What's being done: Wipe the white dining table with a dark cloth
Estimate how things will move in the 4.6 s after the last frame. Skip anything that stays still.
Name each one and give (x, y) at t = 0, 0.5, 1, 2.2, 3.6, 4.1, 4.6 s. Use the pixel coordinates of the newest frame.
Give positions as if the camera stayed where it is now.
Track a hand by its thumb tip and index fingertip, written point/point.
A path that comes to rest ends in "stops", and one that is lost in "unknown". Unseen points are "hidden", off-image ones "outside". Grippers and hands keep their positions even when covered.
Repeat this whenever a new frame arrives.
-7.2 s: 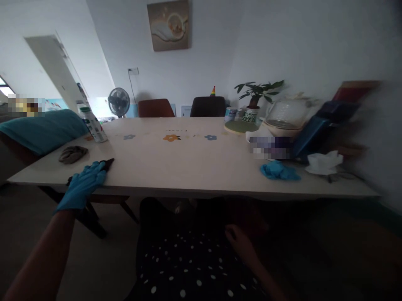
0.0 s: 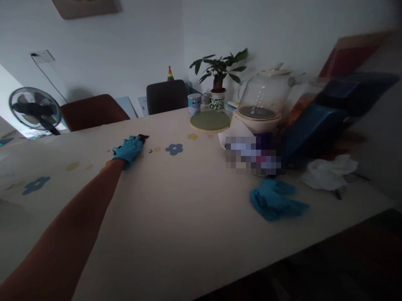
dark cleaning cloth: (139, 140) (137, 149) (200, 163) (75, 239) hidden hidden (245, 236)
left hand: (142, 139)/(140, 137) (141, 154)/(141, 145) (226, 172)/(218, 158) (80, 253)/(85, 226) unknown

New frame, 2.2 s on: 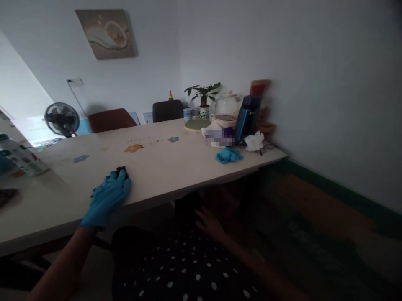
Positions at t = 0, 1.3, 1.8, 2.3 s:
dark cleaning cloth: (119, 174) hidden hidden (210, 163)

